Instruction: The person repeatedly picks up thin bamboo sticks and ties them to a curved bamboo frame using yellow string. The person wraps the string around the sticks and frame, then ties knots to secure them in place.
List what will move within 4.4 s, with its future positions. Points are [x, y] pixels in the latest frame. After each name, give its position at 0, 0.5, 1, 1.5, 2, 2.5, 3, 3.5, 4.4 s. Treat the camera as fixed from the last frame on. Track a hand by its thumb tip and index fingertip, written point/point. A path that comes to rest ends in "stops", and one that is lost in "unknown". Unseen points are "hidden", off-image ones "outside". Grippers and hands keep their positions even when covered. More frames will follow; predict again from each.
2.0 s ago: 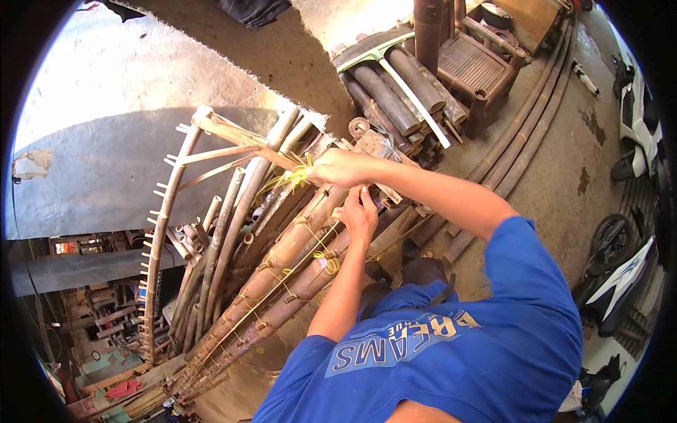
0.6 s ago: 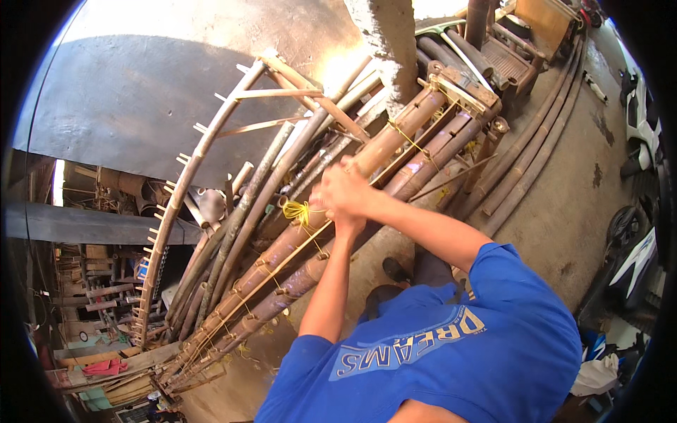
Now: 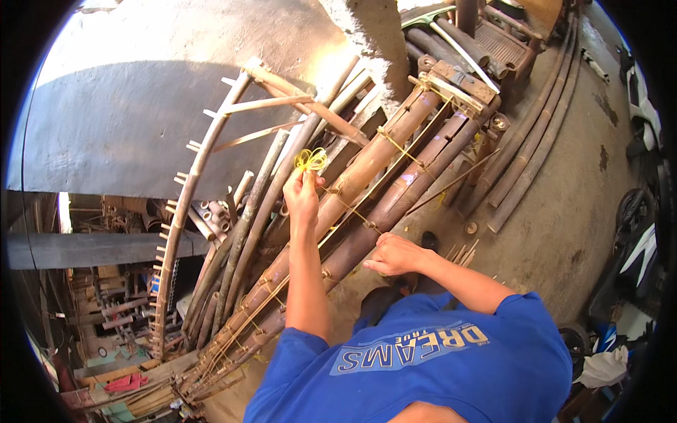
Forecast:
thin bamboo stick: [330, 233] [330, 233] [297, 265] [302, 262] [294, 272] [291, 275] [283, 280] [272, 291] [263, 304]
yellow string: [311, 259] [311, 259] [276, 257] [304, 262] stops
yellow string: hidden hidden hidden hidden [271, 305] [262, 343] [269, 303] stops
yellow string: hidden hidden hidden hidden [252, 322] [252, 322] [228, 324] [205, 325] [254, 320]
left hand: [314, 172]/[323, 173] [302, 237]/[298, 232] [310, 250]/[314, 246] [275, 210]/[278, 207] [285, 287]/[283, 280] [277, 286]/[281, 282] [254, 252]/[255, 245] [258, 310]/[256, 303] [240, 277]/[243, 273]
right hand: [371, 265]/[385, 264] [338, 279]/[334, 279] [264, 243]/[280, 247] [330, 306]/[340, 303] [288, 299]/[282, 306] [271, 325]/[286, 324] [292, 344]/[290, 336] [212, 333]/[221, 327] [272, 354]/[272, 350]

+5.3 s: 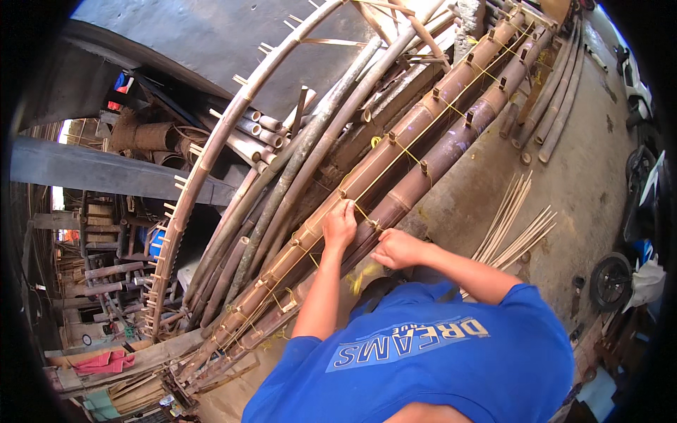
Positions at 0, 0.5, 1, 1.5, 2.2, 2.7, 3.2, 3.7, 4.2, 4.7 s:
thin bamboo stick: [360, 198] [350, 203] [329, 221] [333, 221] [307, 249] [335, 216] [355, 200] [355, 200] [341, 215] [343, 218]
yellow string: [308, 254] [276, 269] [248, 281] [313, 258] stops
yellow string: hidden hidden [273, 291] [273, 291] [278, 290] [235, 288] [274, 295] stops
yellow string: hidden hidden hidden hidden hidden [243, 319] [245, 319] [247, 319] [226, 323] [246, 322]
left hand: [350, 204]/[350, 202] [321, 168]/[319, 164] [314, 243]/[310, 235] [304, 242]/[308, 242] [267, 268]/[265, 261] [278, 276]/[283, 272] [250, 248]/[256, 246] [249, 304]/[248, 296] [255, 307]/[261, 303] [227, 279]/[234, 277]
right hand: [366, 256]/[380, 255] [355, 288]/[348, 280] [266, 253]/[274, 255] [323, 302]/[338, 300] [303, 309]/[299, 308] [238, 276]/[257, 276] [296, 329]/[309, 327] [276, 331]/[272, 332] [218, 299]/[232, 301] [269, 348]/[280, 347]

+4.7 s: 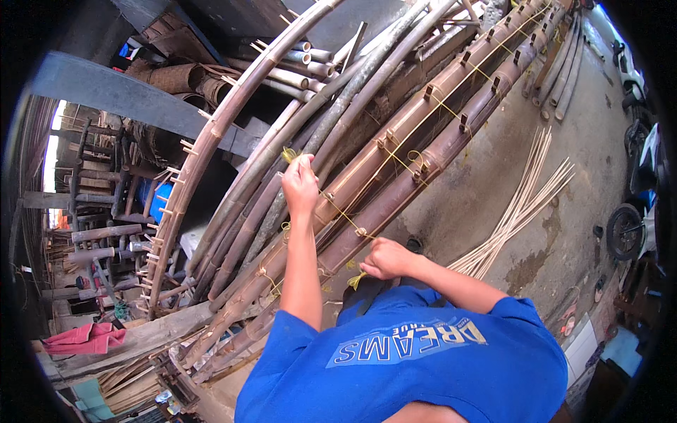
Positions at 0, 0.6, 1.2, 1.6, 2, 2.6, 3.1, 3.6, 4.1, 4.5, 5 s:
thin bamboo stick: hidden hidden hidden hidden hidden hidden hidden hidden [485, 268] [491, 254] [572, 188]
thin bamboo stick: [413, 132] [413, 132] [385, 160] [385, 152] [385, 152] hidden hidden hidden hidden hidden hidden
yellow string: [300, 252] [305, 258] [308, 266] [302, 257] [309, 254] hidden hidden hidden hidden hidden hidden
yellow string: hidden [274, 280] [274, 280] [278, 281] [282, 282] [292, 337] [341, 262] [315, 267] hidden hidden hidden
left hand: [306, 165]/[313, 165] [314, 259]/[311, 251] [305, 251]/[309, 250] [274, 208]/[271, 204] [281, 282]/[280, 276] [285, 283]/[287, 277] [267, 224]/[266, 227] [321, 205]/[324, 194] [454, 294]/[452, 284] [471, 291]/[473, 282] [461, 271]/[452, 267]
right hand: [362, 270]/[374, 269] [333, 261]/[327, 267] [315, 305]/[333, 300] [315, 306]/[327, 299] [305, 290]/[298, 298] [278, 321]/[291, 319] [390, 274]/[382, 279] [402, 302]/[406, 307] [485, 252]/[482, 254] [493, 256]/[492, 257] [545, 247]/[543, 249]

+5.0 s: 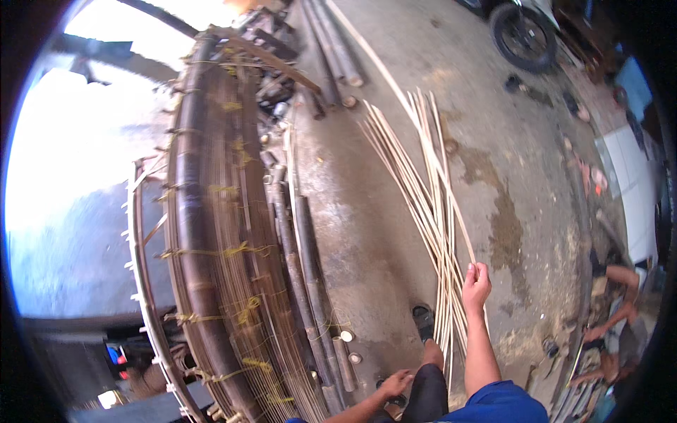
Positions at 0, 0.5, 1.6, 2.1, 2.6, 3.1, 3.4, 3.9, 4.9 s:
thin bamboo stick: [432, 153] [177, 188] [147, 209] [162, 131] [182, 94] [181, 114] [179, 99] [177, 82] [177, 75]
yellow string: hidden hidden hidden hidden hidden [186, 55] [186, 55] [186, 55] [194, 34]
yellow string: hidden hidden hidden hidden [190, 80] [164, 91] [166, 106] [188, 82] [181, 74]
left hand: [413, 375]/[409, 369] [277, 341]/[275, 325] [156, 234]/[156, 235] [176, 107]/[177, 109] [191, 86]/[193, 88] [200, 87]/[199, 92] [193, 81]/[196, 85] [171, 101]/[174, 104] [198, 59]/[201, 61]
right hand: [472, 266]/[475, 265] [178, 225]/[181, 244] [244, 189]/[252, 196] [228, 88]/[230, 96] [226, 72]/[229, 78] [165, 76]/[168, 83] [161, 93]/[172, 90] [196, 57]/[202, 61] [198, 39]/[209, 35]

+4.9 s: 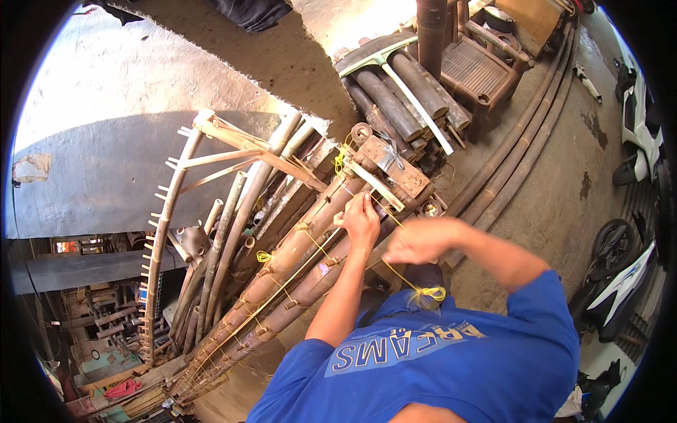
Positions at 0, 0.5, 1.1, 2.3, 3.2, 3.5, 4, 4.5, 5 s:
thin bamboo stick: [305, 266] [333, 228] [260, 307] [266, 297] [265, 294] [259, 296] [253, 301] [250, 306] [243, 312]
yellow string: [394, 222] [342, 183] [342, 213] hidden hidden hidden hidden hidden hidden
yellow string: [279, 283] [256, 272] [227, 256] [276, 287] stops
yellow string: hidden hidden hidden hidden [230, 336] [221, 337] [204, 340] [238, 344] [239, 321]
left hand: [367, 195]/[368, 193] [321, 152]/[319, 152] [289, 278]/[288, 273] [244, 275]/[243, 267] [248, 301]/[254, 299] [233, 267]/[236, 263] [242, 321]/[239, 314] [235, 322]/[240, 319] [221, 295]/[225, 293]
right hand: [382, 245]/[400, 247] [381, 260]/[389, 260] [248, 291]/[253, 294] [280, 339]/[280, 335] [267, 351]/[280, 350] [271, 352]/[270, 344] [216, 340]/[217, 340] [240, 362]/[252, 361] [248, 369]/[246, 362]

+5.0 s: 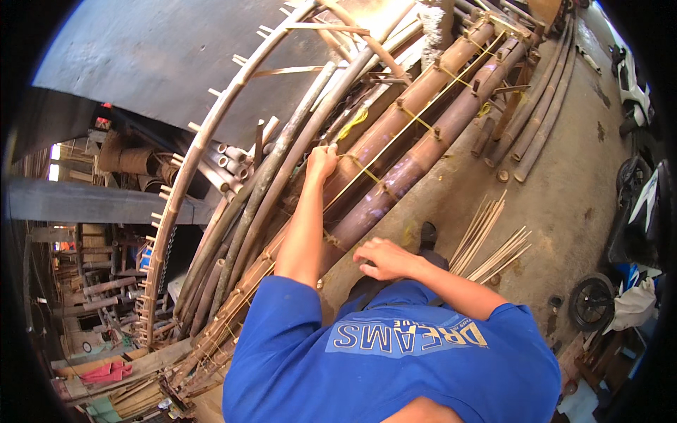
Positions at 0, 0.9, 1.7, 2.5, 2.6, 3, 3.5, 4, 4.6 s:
thin bamboo stick: [354, 180] [334, 206] [314, 231] [316, 231] [316, 231] [316, 231] [277, 257] [282, 259] [244, 300]
yellow string: hidden [275, 263] [281, 273] [283, 267] [281, 268] [254, 300] stops
left hand: [329, 148]/[329, 154] [316, 214]/[319, 213] [280, 257]/[280, 252] [256, 228]/[265, 229] [254, 220]/[259, 220] [217, 278]/[217, 276] [199, 338]/[204, 337] [181, 372]/[173, 368] [200, 335]/[196, 331]
right hand: [365, 267]/[359, 257] [334, 278]/[348, 277] [299, 277]/[294, 281] [297, 309]/[312, 310] [300, 312]/[315, 312] [286, 310]/[283, 304] [243, 298]/[247, 291] [247, 296]/[251, 290] [245, 317]/[250, 314]

